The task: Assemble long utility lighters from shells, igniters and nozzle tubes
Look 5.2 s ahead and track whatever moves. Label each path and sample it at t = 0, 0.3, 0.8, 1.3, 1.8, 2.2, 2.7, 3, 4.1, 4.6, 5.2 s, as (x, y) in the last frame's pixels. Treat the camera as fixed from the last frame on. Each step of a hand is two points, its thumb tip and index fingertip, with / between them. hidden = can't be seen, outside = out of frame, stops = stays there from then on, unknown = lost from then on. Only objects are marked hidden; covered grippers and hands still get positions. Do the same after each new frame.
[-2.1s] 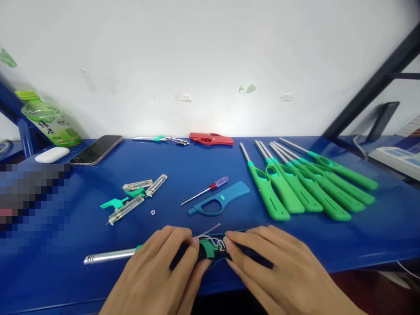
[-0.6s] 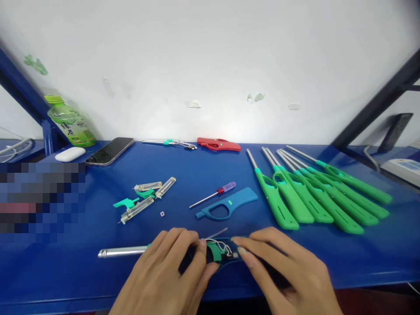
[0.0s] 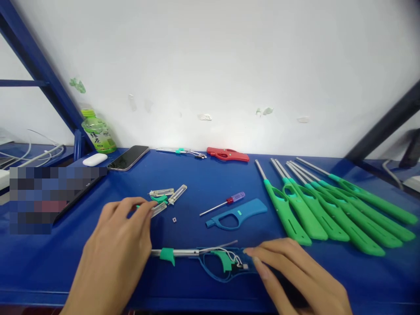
clear fuel tank: (178, 194) (178, 194) (178, 194) (177, 201) (222, 199) (267, 244) (237, 261) (235, 258) (239, 264) (240, 264) (266, 227)
green plastic lever: (143, 207) (142, 208) (140, 198) (136, 203) (133, 208) stops
tiny white square clip: (175, 220) (175, 220) (175, 220) (175, 220) (183, 225) (192, 231) (209, 242) hidden hidden hidden (255, 219)
left hand: (151, 214)/(156, 206) (133, 208)/(141, 206) (128, 203)/(134, 194) (141, 210)/(150, 205) (174, 213)/(178, 221) (170, 210)/(177, 210) (199, 231)/(213, 235) (215, 239)/(223, 249) unknown
right hand: (261, 261)/(249, 256) (260, 263)/(248, 258) (214, 207)/(194, 203) (188, 191)/(183, 195) (230, 198)/(219, 199) (271, 249)/(263, 239) (245, 266)/(234, 252) (246, 263)/(234, 252) (251, 258)/(236, 246) (255, 257)/(237, 247) (271, 237)/(258, 238)

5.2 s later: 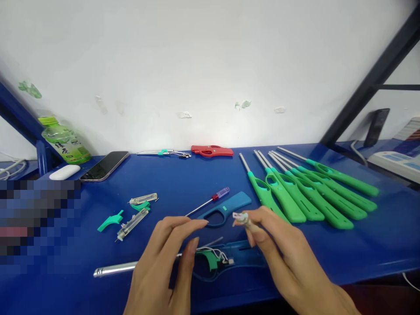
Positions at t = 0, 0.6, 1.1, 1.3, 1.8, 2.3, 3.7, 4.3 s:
blue lighter body with metal nozzle: (209, 259) (210, 260) (210, 260) (210, 261) (211, 260) (215, 261) (215, 264) (216, 264)
clear fuel tank: (247, 221) (240, 240) (243, 249) (243, 252) (247, 263) (246, 261) (240, 247) (238, 248)
tiny white square clip: (236, 215) (227, 232) (229, 244) (230, 249) (231, 262) (231, 260) (228, 248) (228, 248)
left hand: (191, 242)/(206, 228) (193, 259)/(204, 244) (190, 256)/(202, 250) (188, 259)/(202, 253) (191, 257)/(203, 249) (202, 247)/(222, 235) (203, 248)/(224, 244) (204, 252)/(223, 243)
right hand: (251, 231)/(239, 234) (227, 242)/(224, 245) (236, 241)/(233, 254) (240, 241)/(234, 255) (241, 246)/(244, 264) (240, 243)/(241, 261) (241, 244)/(255, 269) (240, 245)/(250, 269)

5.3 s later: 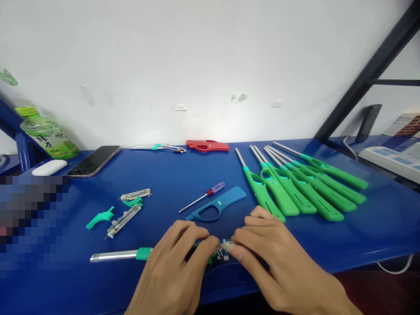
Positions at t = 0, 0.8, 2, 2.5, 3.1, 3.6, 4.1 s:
clear fuel tank: (231, 248) (232, 244) (233, 250) (234, 247) (236, 237) (234, 238) (234, 241)
left hand: (197, 246)/(216, 241) (206, 244)/(219, 243) (194, 251)/(218, 255) (204, 245)/(219, 252) (181, 247)/(202, 235) (192, 251)/(205, 242) (187, 261)/(205, 243)
right hand: (232, 245)/(240, 264) (234, 244)/(242, 263) (228, 251)/(232, 265) (230, 246)/(229, 254) (228, 237)/(227, 240) (232, 234)/(228, 243) (232, 237)/(228, 244)

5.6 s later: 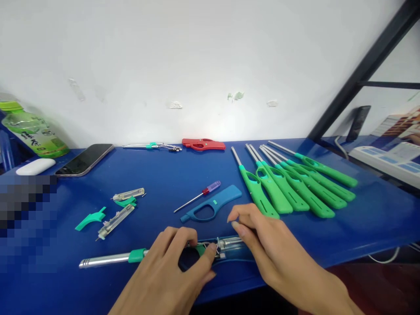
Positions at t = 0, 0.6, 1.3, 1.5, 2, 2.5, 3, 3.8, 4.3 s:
blue lighter cover shell: (217, 202) (217, 202) (217, 202) (217, 202) (216, 213) (214, 195) (222, 224) (214, 251) (214, 249)
left hand: (199, 266)/(214, 245) (203, 266)/(214, 246) (200, 266)/(215, 245) (201, 267)/(213, 242) (202, 266)/(208, 242) (200, 269)/(204, 241) (157, 242)/(172, 215) (159, 255)/(182, 238) (157, 253)/(184, 234)
right hand: (238, 226)/(229, 225) (239, 222)/(227, 218) (236, 202)/(227, 191) (235, 204)/(225, 193) (233, 213)/(233, 202) (234, 204)/(232, 200) (252, 222)/(230, 206) (241, 260)/(225, 236) (244, 258)/(225, 233)

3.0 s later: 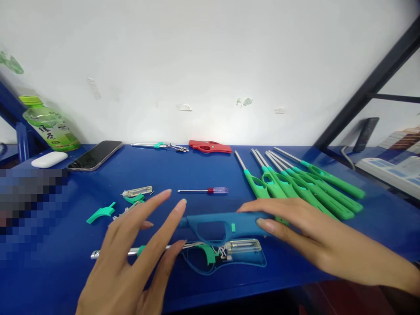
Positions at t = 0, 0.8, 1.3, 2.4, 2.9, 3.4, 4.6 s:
blue lighter body with metal nozzle: (207, 254) (206, 256) (206, 254) (207, 254) (215, 261) (211, 252) (212, 258)
blue lighter cover shell: (231, 225) (222, 252) (222, 250) (222, 251) (225, 251) (223, 248) (222, 254)
left hand: (168, 239)/(185, 212) (167, 252)/(190, 237) (165, 250)/(192, 233) (150, 273)/(190, 237) (166, 271)/(194, 244) (173, 273)/(200, 250) (182, 264)/(203, 242)
right hand: (261, 225)/(239, 208) (249, 262)/(232, 237) (252, 261)/(233, 235) (247, 262)/(229, 233) (227, 260)/(220, 238) (228, 259)/(224, 245) (232, 264)/(227, 252)

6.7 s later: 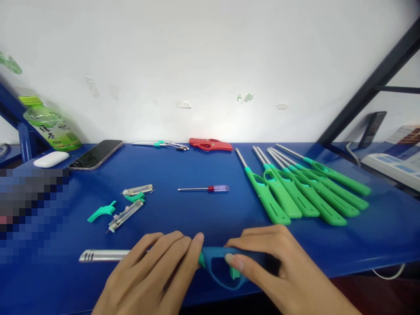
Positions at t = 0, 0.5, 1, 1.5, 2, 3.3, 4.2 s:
blue lighter body with metal nozzle: (224, 266) (210, 247) (204, 254) (207, 249) (202, 241) (203, 240) (194, 234)
blue lighter cover shell: (241, 255) (226, 248) (220, 252) (221, 245) (215, 235) (215, 233) (208, 226)
purple-handled screwdriver: (207, 189) (207, 189) (207, 189) (207, 189) (207, 189) hidden (191, 191)
clear fuel tank: (138, 190) (138, 190) (138, 190) (138, 190) (138, 190) (133, 193) (129, 193)
right hand: (229, 258)/(222, 251) (236, 259)/(223, 240) (243, 271)/(221, 247) (247, 252)/(224, 239) (244, 233)/(220, 228) (151, 191)/(151, 190) (192, 183)/(183, 191)

